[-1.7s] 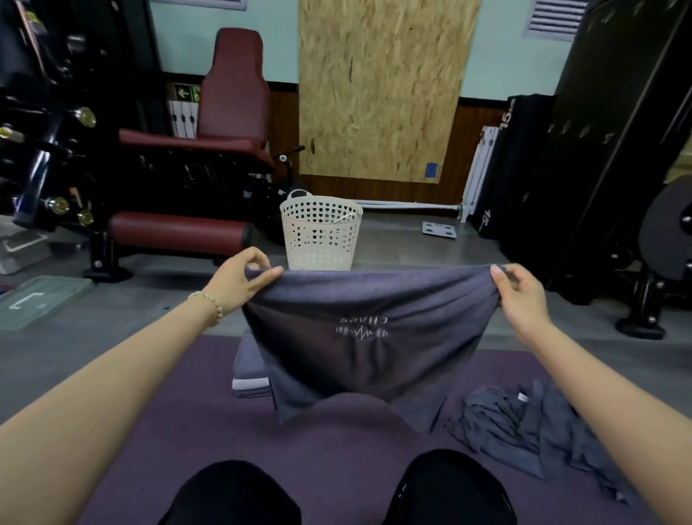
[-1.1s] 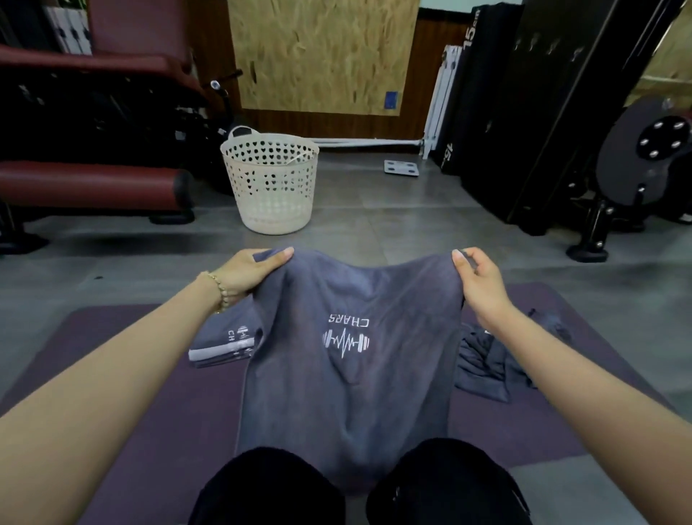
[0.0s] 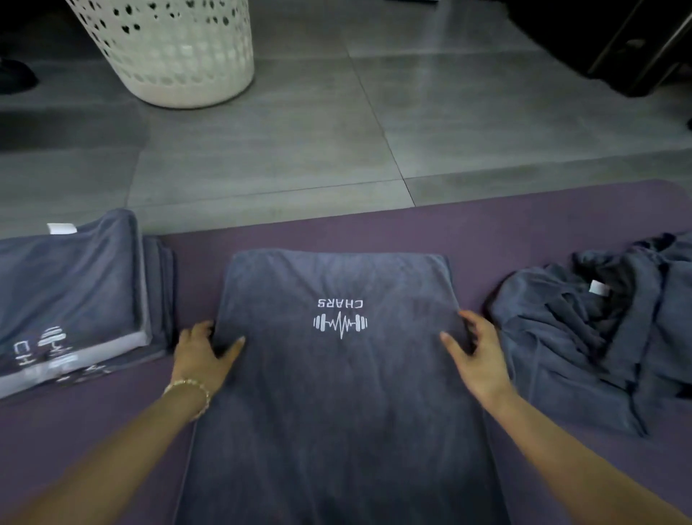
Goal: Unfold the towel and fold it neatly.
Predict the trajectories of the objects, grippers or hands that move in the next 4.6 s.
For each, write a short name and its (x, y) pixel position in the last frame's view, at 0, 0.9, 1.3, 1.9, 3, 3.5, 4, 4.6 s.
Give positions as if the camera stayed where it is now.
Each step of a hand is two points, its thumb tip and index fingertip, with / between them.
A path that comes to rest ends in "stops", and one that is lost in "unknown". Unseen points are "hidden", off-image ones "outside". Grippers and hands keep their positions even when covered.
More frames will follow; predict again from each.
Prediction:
gray towel with white logo: (342, 384) (337, 418) (339, 428) (340, 330) (327, 433) (326, 433) (330, 424) (332, 407)
left hand: (244, 344)/(213, 327) (201, 470)/(193, 478) outside (225, 340)/(198, 346) (233, 450)/(207, 390) (267, 439)/(270, 416) (215, 366)/(208, 376) (201, 334)/(197, 341)
right hand: (440, 335)/(455, 315) (485, 455)/(485, 483) (481, 507)/(478, 517) (450, 333)/(466, 330) (427, 448)/(444, 409) (380, 449)/(387, 446) (440, 378)/(438, 358) (435, 325)/(442, 322)

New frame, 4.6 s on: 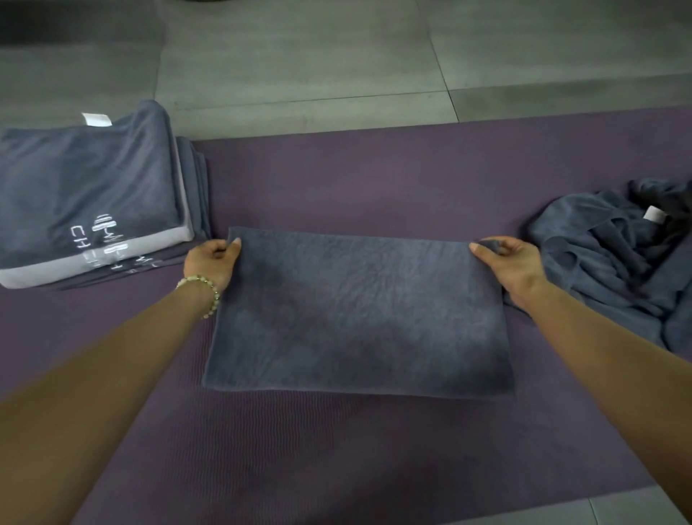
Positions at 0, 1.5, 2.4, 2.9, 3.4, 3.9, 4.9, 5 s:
gray towel with white logo: (362, 314) (395, 314) (421, 314) (417, 319) (379, 226) (208, 210) (116, 175) (116, 175)
left hand: (239, 237)/(234, 246) (348, 277)/(348, 251) (430, 338)/(415, 294) (424, 269)/(399, 276) (421, 118)/(401, 147) outside outside outside
right hand: (471, 244)/(478, 243) (442, 314)/(428, 300) (491, 310)/(490, 314) (493, 310)/(495, 322) (462, 269)/(436, 305) (168, 165)/(181, 168) (173, 227)/(176, 168) (176, 213)/(177, 151)

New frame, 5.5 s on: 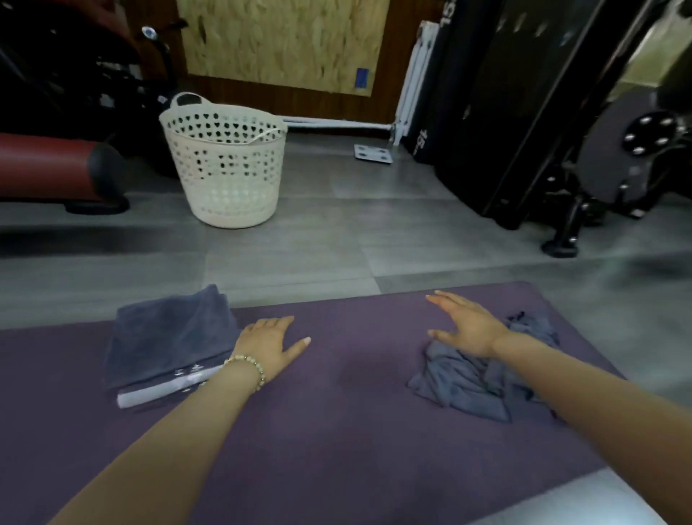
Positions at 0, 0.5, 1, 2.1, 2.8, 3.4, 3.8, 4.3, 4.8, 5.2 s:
gray towel with white logo: (467, 381) (467, 381) (465, 374) (490, 352) (454, 451) (385, 471) (375, 478) (368, 403) (453, 404) (453, 397)
left hand: (308, 337)/(293, 312) (428, 362)/(407, 349) (431, 392)/(419, 388) (430, 305)/(425, 331) (294, 325)/(308, 324) (271, 443)/(261, 463) (277, 437)/(273, 453) (189, 369)/(182, 381) (403, 293)/(359, 266) (435, 184)/(422, 222)
right hand: (426, 330)/(427, 291) (513, 381)/(520, 357) (447, 380)/(445, 393) (470, 278)/(482, 290) (396, 398)/(401, 427) (337, 423)/(343, 421) (327, 434)/(332, 440) (378, 325)/(392, 330) (409, 244)/(416, 252) (447, 272)/(458, 301)

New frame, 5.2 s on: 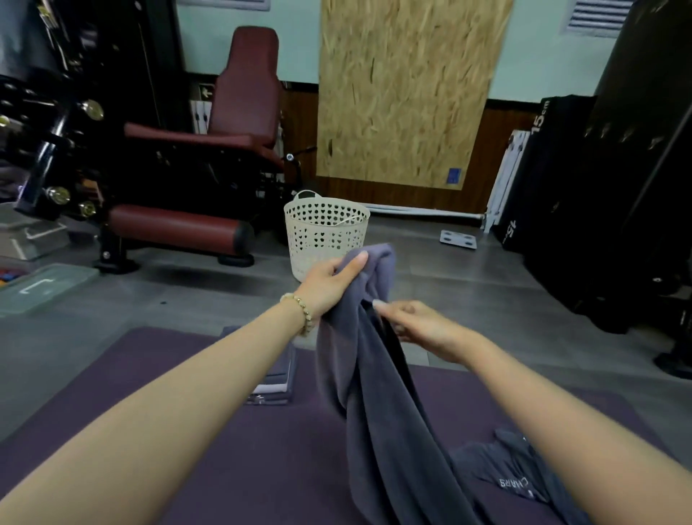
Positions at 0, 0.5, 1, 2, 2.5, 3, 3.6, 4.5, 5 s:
gray towel with white logo: (384, 406) (336, 373) (341, 314) (235, 375) (259, 441) (287, 471) (296, 469) (298, 459) (316, 439)
left hand: (367, 256)/(366, 278) (277, 205)/(277, 223) (211, 191)/(230, 213) (145, 263)/(148, 282) (216, 372)/(214, 381) (318, 399)/(319, 394) (345, 426)/(333, 429) (341, 402)/(335, 410) (394, 431)/(382, 442)
right hand: (366, 305)/(376, 327) (380, 289)/(390, 306) (404, 226)/(421, 251) (294, 290)/(317, 308) (301, 378)/(300, 386) (329, 418)/(326, 412) (345, 428)/(342, 423) (387, 441)/(379, 441) (396, 429)/(386, 444)

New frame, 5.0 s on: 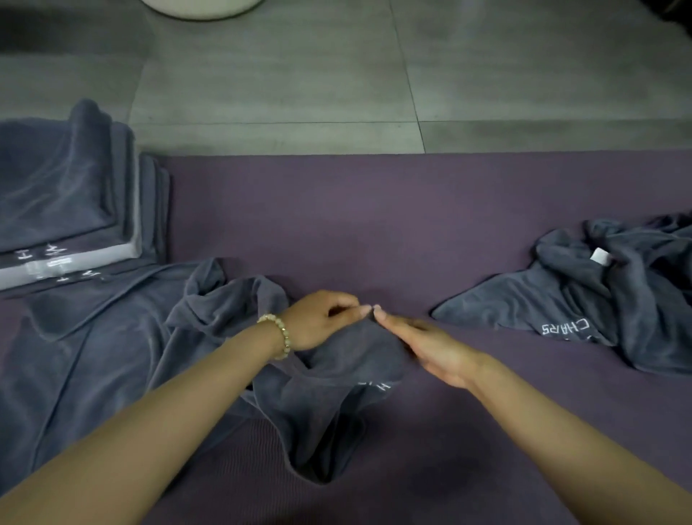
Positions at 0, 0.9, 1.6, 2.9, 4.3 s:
gray towel with white logo: (200, 363) (413, 323) (396, 314) (362, 429) (175, 399)
left hand: (370, 305)/(347, 327) (500, 222)/(480, 212) (534, 353)/(499, 297) (390, 365)/(374, 325) outside
right hand: (373, 307)/(356, 323) (595, 277)/(591, 274) (622, 337)/(632, 351) (511, 332)/(524, 357) outside

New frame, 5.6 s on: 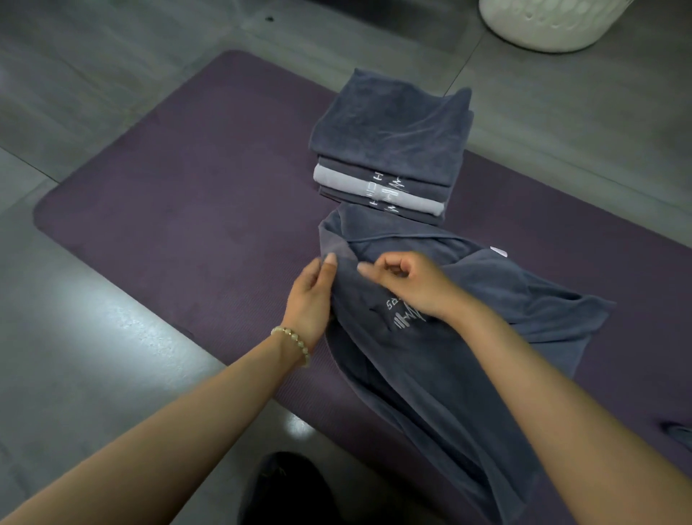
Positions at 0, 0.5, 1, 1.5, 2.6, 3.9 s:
gray towel with white logo: (460, 352) (433, 329) (440, 327) (439, 327) (450, 326) hidden
left hand: (334, 256)/(349, 272) (298, 256)/(285, 285) (346, 244)/(339, 219) (355, 257)/(355, 249) (412, 240)/(415, 237) unknown
right hand: (355, 268)/(373, 287) (408, 280)/(442, 283) (420, 258)/(424, 260) (404, 261)/(402, 260) (411, 230)/(414, 214) unknown

